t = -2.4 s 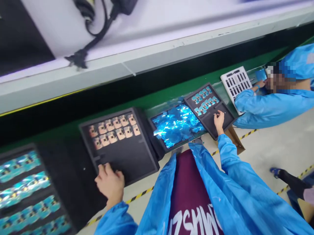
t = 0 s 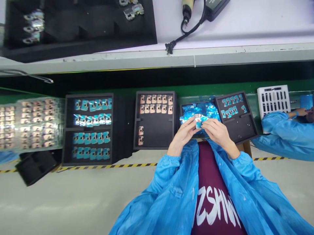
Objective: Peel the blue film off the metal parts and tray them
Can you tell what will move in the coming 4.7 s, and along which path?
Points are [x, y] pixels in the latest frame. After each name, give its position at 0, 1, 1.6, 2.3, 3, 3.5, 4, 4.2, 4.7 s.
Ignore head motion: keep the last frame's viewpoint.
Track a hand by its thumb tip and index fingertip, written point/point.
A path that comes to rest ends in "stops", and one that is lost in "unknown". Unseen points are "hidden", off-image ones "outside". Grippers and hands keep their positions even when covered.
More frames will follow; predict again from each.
small copper-colored metal part: [198, 120] [149, 129] stops
small copper-colored metal part: [224, 114] [224, 114] [224, 114] [224, 114] [224, 113] [221, 116] [208, 122] [207, 123] [202, 121]
left hand: [197, 121]/[197, 117] [149, 129]/[147, 129] [147, 130]/[146, 128] [191, 128]/[193, 128] [196, 130]/[198, 130] [206, 128]/[205, 124] [205, 120]/[202, 120] [205, 124]/[202, 121] [201, 125]/[198, 124]
right hand: [204, 128]/[198, 128] [199, 122]/[197, 117] [199, 124]/[196, 123] [224, 116]/[221, 109] [223, 117]/[221, 114] [220, 119]/[219, 115] [206, 126]/[209, 120] [207, 124]/[210, 123] [204, 122]/[201, 122]

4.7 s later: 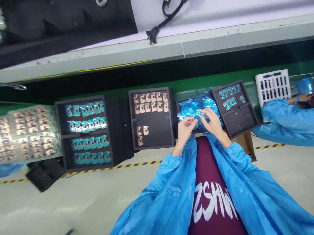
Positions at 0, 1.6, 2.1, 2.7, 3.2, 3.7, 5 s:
small copper-colored metal part: [198, 116] [146, 139] stops
small copper-colored metal part: [226, 104] [226, 104] [226, 104] [226, 104] [222, 104] [211, 112] [195, 121]
left hand: [198, 120]/[195, 119] [146, 138]/[146, 138] [145, 137]/[145, 136] [178, 120]/[180, 120] [201, 119]/[204, 118] [209, 117]/[206, 110] [195, 125]/[197, 121]
right hand: [200, 116]/[198, 117] [201, 111]/[202, 112] [231, 110]/[233, 109] [228, 109]/[228, 108] [221, 107]/[223, 106] [213, 112]/[212, 110] [198, 120]/[197, 121]

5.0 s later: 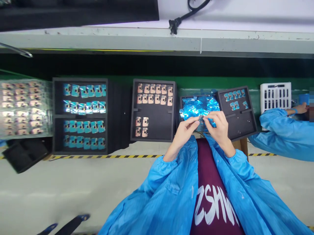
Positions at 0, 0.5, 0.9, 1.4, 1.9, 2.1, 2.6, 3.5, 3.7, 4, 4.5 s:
small copper-colored metal part: [201, 118] [196, 119] [170, 115] [151, 130] [154, 120] [153, 120] [149, 121] stops
small copper-colored metal part: [233, 106] [233, 106] [233, 106] [233, 106] [233, 106] [233, 106] [233, 106] [201, 133] [198, 130] [196, 125] [194, 121]
left hand: [202, 122]/[203, 119] [194, 117]/[195, 113] [171, 116]/[169, 114] [150, 129]/[148, 128] [152, 121]/[151, 119] [154, 123]/[152, 121] [180, 130]/[183, 121] [198, 136]/[199, 133] [196, 136]/[195, 132] [195, 129]/[194, 127] [192, 124]/[193, 121]
right hand: [205, 118]/[203, 119] [203, 129]/[197, 129] [202, 118]/[202, 117] [195, 116]/[195, 114] [206, 122]/[205, 121] [219, 120]/[218, 120] [229, 111]/[232, 111] [198, 137]/[200, 134] [196, 134]/[198, 133] [197, 126]/[196, 126] [195, 123]/[194, 122]

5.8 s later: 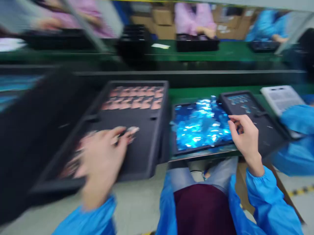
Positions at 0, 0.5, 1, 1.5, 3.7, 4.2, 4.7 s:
small copper-colored metal part: [246, 109] [245, 108] [249, 112] [209, 152] hidden [139, 134] [139, 134]
small copper-colored metal part: [256, 108] [256, 108] [256, 108] [256, 108] hidden [254, 108] [242, 112]
right hand: [231, 122]/[229, 119] [247, 113]/[249, 112] [250, 114]/[251, 113] [210, 154]/[211, 149] [250, 108]/[248, 104] [252, 110]/[255, 110] [245, 113]/[242, 111]

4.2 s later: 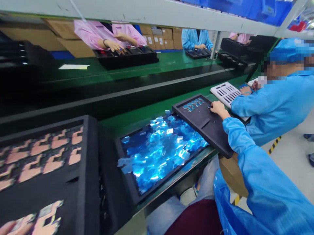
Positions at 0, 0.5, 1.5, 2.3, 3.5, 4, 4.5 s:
small copper-colored metal part: [210, 106] [197, 117] [159, 183] outside [71, 202] [71, 212] [71, 212]
small copper-colored metal part: [186, 108] [186, 108] [186, 108] [186, 108] [186, 108] [187, 107] [184, 116]
right hand: [209, 109]/[211, 108] [198, 119]/[196, 117] [167, 176]/[160, 178] [176, 161]/[179, 160] [200, 101]/[198, 100] [187, 110]/[191, 109] [186, 118]/[185, 115]

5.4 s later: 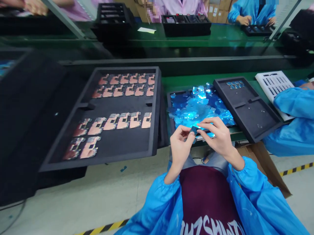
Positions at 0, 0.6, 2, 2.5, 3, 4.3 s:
small copper-colored metal part: [194, 131] [194, 129] hidden [100, 141] stops
small copper-colored metal part: [231, 85] [231, 85] [231, 85] [230, 84] [231, 85] [199, 123]
left hand: [195, 132]/[191, 134] [192, 129]/[191, 125] unknown
right hand: [199, 130]/[195, 127] [202, 139]/[196, 138] [194, 109]/[196, 114] [231, 86]/[233, 87] [233, 85]/[232, 83] [205, 128]/[198, 129]

